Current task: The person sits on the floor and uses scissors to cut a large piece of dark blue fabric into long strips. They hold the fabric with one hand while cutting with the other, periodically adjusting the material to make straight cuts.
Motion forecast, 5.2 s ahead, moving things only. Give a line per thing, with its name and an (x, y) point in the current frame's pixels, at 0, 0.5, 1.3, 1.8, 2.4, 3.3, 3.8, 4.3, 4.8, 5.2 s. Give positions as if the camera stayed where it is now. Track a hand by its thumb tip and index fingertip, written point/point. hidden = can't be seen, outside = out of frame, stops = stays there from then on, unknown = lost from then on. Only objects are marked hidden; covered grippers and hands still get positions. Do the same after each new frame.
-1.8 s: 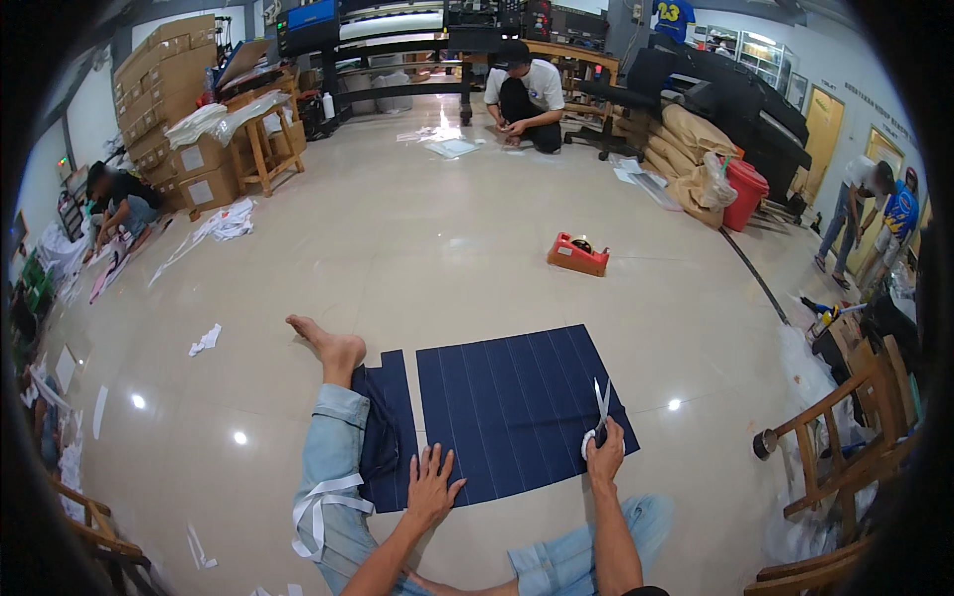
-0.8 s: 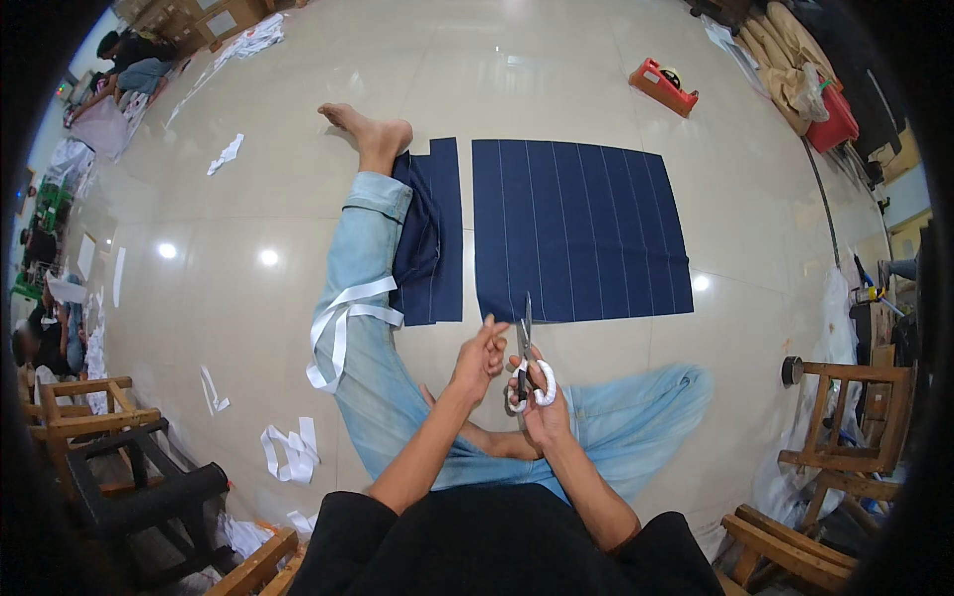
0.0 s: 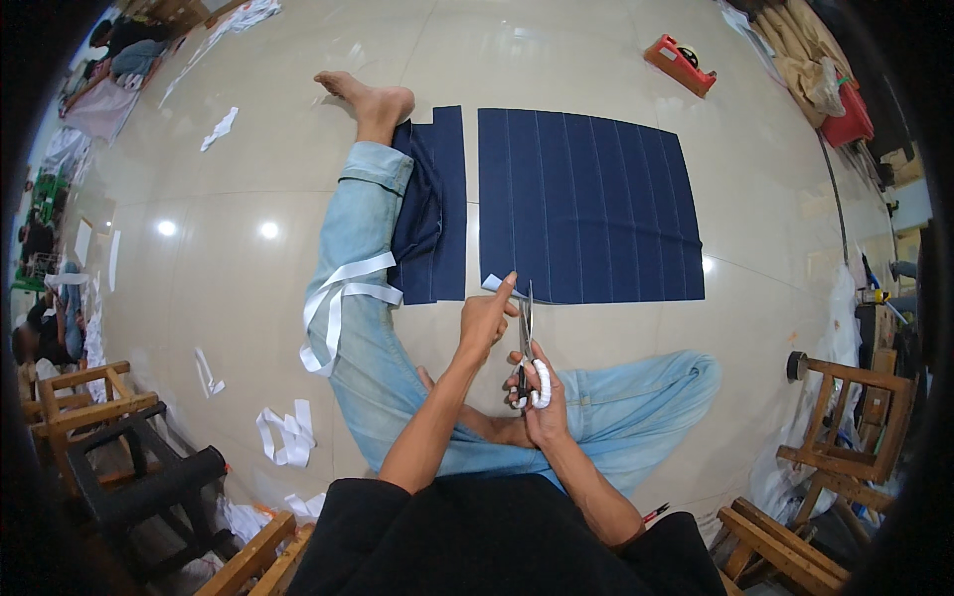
scissors with white-wrapped handle: (528, 352) (528, 353) (521, 340) (522, 339) (521, 341) (521, 310) (520, 310) (520, 307) (521, 285) (519, 287)
left hand: (510, 276)/(511, 312) (505, 289)/(514, 309) (512, 298)/(502, 314) (512, 297)/(502, 312) (513, 298)/(502, 312) (504, 300)/(501, 319) stops
right hand: (527, 367)/(531, 342) (528, 368)/(531, 343) (513, 356)/(523, 329) (514, 356)/(523, 329) (510, 357)/(520, 331) (512, 326)/(520, 303) (509, 328)/(519, 303) (510, 320)/(519, 300) (511, 299)/(520, 280) (509, 298)/(517, 280)

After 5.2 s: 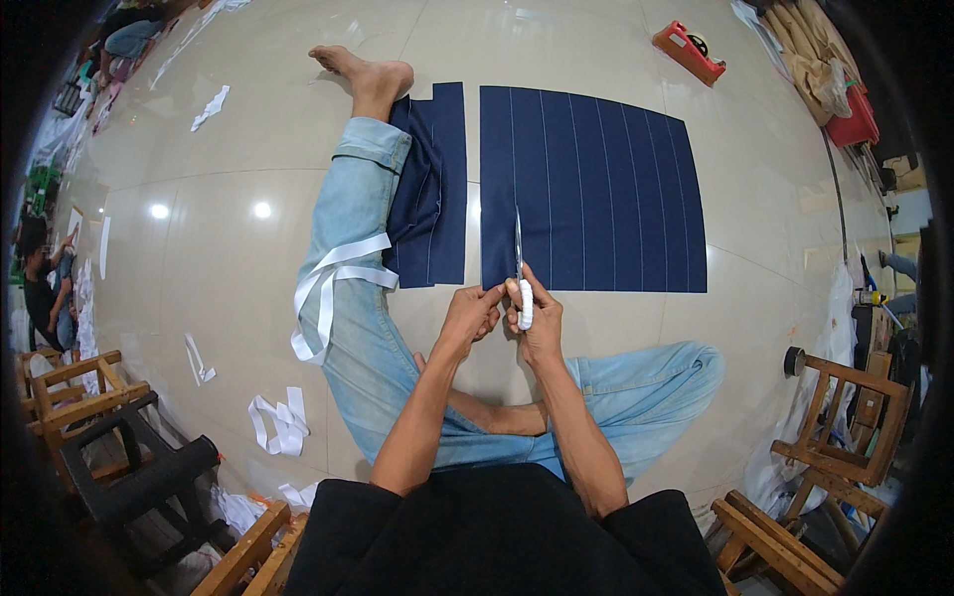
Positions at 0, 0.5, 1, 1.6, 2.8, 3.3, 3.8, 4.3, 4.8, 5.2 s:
scissors with white-wrapped handle: (520, 271) (524, 247) (522, 246) (523, 229) (523, 201) (522, 201) (521, 181) (523, 178) (522, 164) (522, 161)
right hand: (509, 283)/(518, 264) (514, 261)/(520, 244) (511, 258)/(519, 241) (515, 240)/(520, 227) (511, 207)/(519, 198) (511, 208)/(519, 199) (511, 185)/(518, 181) (512, 181)/(519, 177) (510, 166)/(518, 162) (512, 162)/(519, 161)

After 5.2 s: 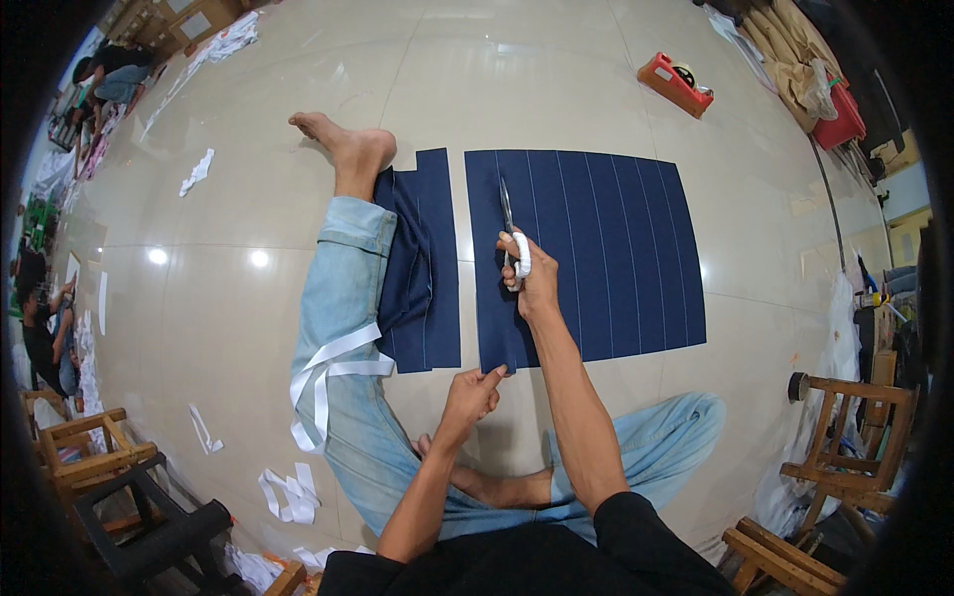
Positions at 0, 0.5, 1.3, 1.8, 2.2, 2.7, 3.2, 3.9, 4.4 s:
scissors with white-wrapped handle: (511, 232) (509, 213) (507, 196) (507, 193) (506, 191) (522, 190) (567, 448) (562, 401) (562, 405)
large dark blue lined fabric: (587, 256) (586, 256) (587, 255) (587, 253) (588, 253) (607, 254) stops
left hand: (505, 366)/(508, 382) (504, 367)/(509, 380) (505, 368)/(509, 383) (504, 369)/(509, 383) (505, 368)/(510, 381) (509, 364)/(513, 378) (529, 391)/(538, 399) (540, 354)/(549, 367) (543, 345)/(532, 362)
right hand: (501, 237)/(508, 230) (497, 217)/(505, 211) (496, 199)/(503, 195) (493, 195)/(502, 192) (493, 193)/(503, 189) (513, 191)/(516, 186) (572, 457)/(565, 438) (567, 415)/(561, 391) (565, 419)/(560, 396)

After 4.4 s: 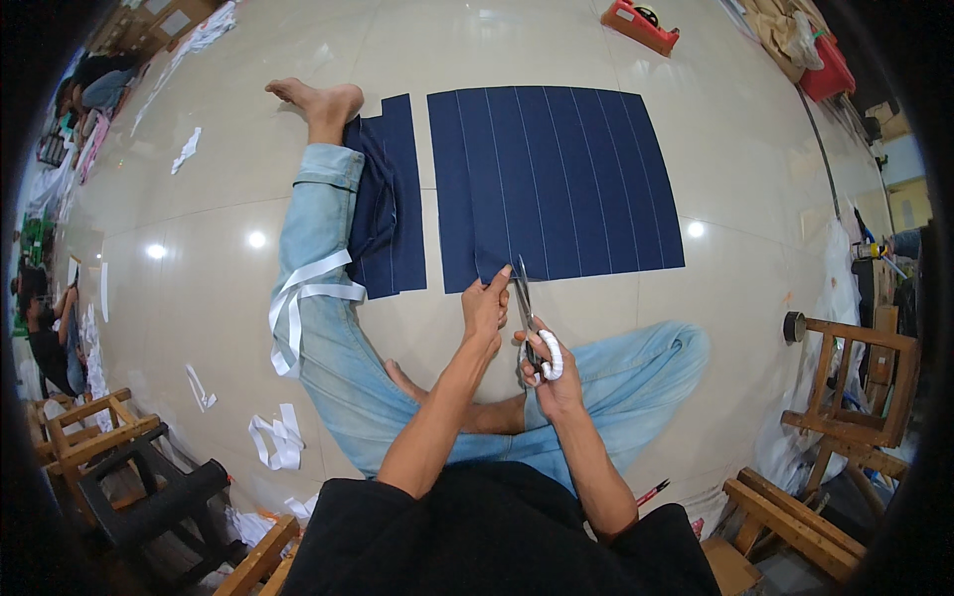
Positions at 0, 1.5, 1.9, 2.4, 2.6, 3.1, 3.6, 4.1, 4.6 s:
scissors with white-wrapped handle: (532, 326) (525, 322) (522, 323) (522, 305) (521, 298) (521, 294) (520, 295) (517, 270) (517, 271)
right hand: (534, 339)/(531, 319) (517, 335)/(523, 313) (514, 336)/(521, 314) (517, 317)/(521, 298) (515, 310)/(519, 291) (514, 305)/(518, 286) (511, 305)/(517, 287) (509, 279)/(513, 263) (508, 280)/(513, 264)

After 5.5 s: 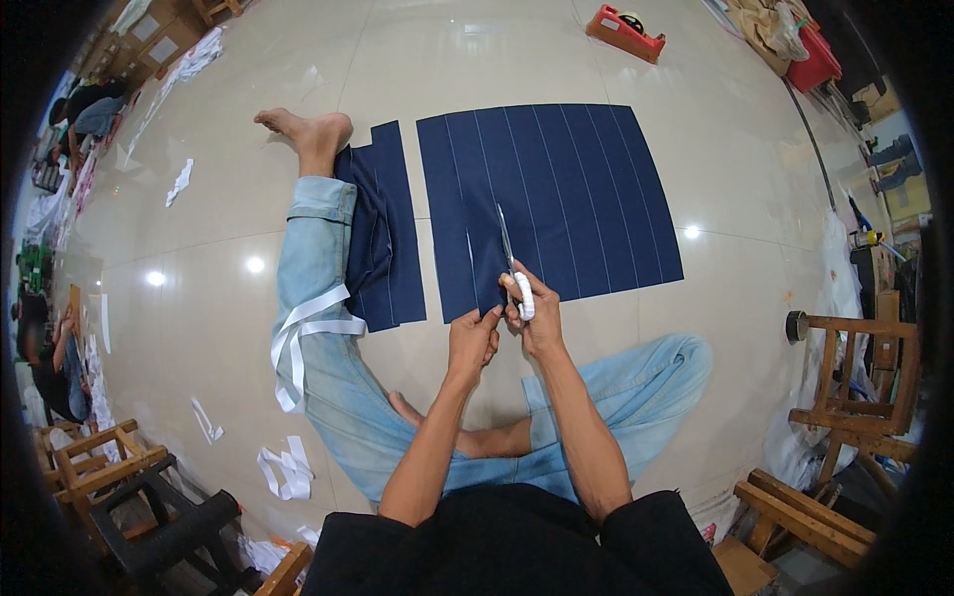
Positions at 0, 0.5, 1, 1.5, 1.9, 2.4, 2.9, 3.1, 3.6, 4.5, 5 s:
scissors with white-wrapped handle: (513, 268) (512, 270) (513, 256) (509, 243) (507, 246) (505, 218) (505, 221) (505, 209) (501, 196) (498, 180) (498, 170)
right hand: (504, 279)/(510, 262) (500, 281)/(508, 263) (505, 265)/(508, 251) (498, 251)/(504, 238) (496, 252)/(505, 239) (494, 224)/(501, 214) (492, 225)/(502, 215) (494, 213)/(500, 204) (487, 201)/(496, 194) (484, 184)/(493, 179) (488, 170)/(493, 169)

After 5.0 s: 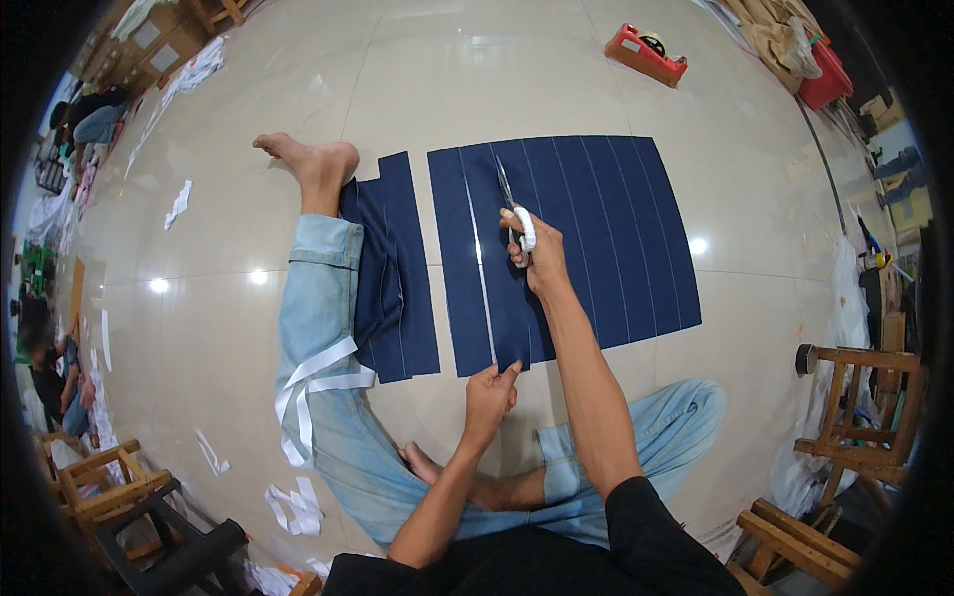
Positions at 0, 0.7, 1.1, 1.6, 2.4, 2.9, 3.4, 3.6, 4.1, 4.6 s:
scissors with white-wrapped handle: (516, 212) (509, 202) (507, 187) (507, 184) (511, 179) (542, 347) (434, 314) (412, 319) (617, 379) (648, 298)
large dark blue lined fabric: (581, 241) (580, 242) (583, 240) (586, 241) (598, 236) (598, 236) (598, 236) (598, 236) (602, 239) (590, 237)
dark blue fabric strip: (461, 264) (461, 264) (461, 264) (461, 264) (461, 264) (455, 258) (412, 272) (393, 272) (399, 264) (399, 264)
dark blue fabric strip: hidden hidden hidden (501, 260) (505, 260) (490, 261) (438, 254) (415, 253) (427, 256) (427, 256)
pile of dark blue fabric strips: (394, 271) (394, 271) (394, 271) (394, 271) (394, 271) (394, 271) (391, 290) (378, 295) (383, 278) (383, 278)
left hand: (520, 363)/(511, 388) (519, 364)/(508, 390) (520, 365)/(511, 390) (521, 364)/(511, 389) (523, 362)/(518, 387) (512, 249)/(496, 208) (439, 239)/(430, 201) (410, 233)/(399, 196) (567, 320)/(560, 273) (498, 311)/(479, 267)
right hand: (505, 214)/(509, 208) (495, 206)/(504, 200) (494, 187)/(502, 183) (493, 186)/(502, 181) (498, 183)/(509, 176) (520, 368)/(543, 329) (431, 343)/(444, 303) (408, 347)/(424, 309) (594, 393)/(621, 367) (634, 316)/(658, 293)

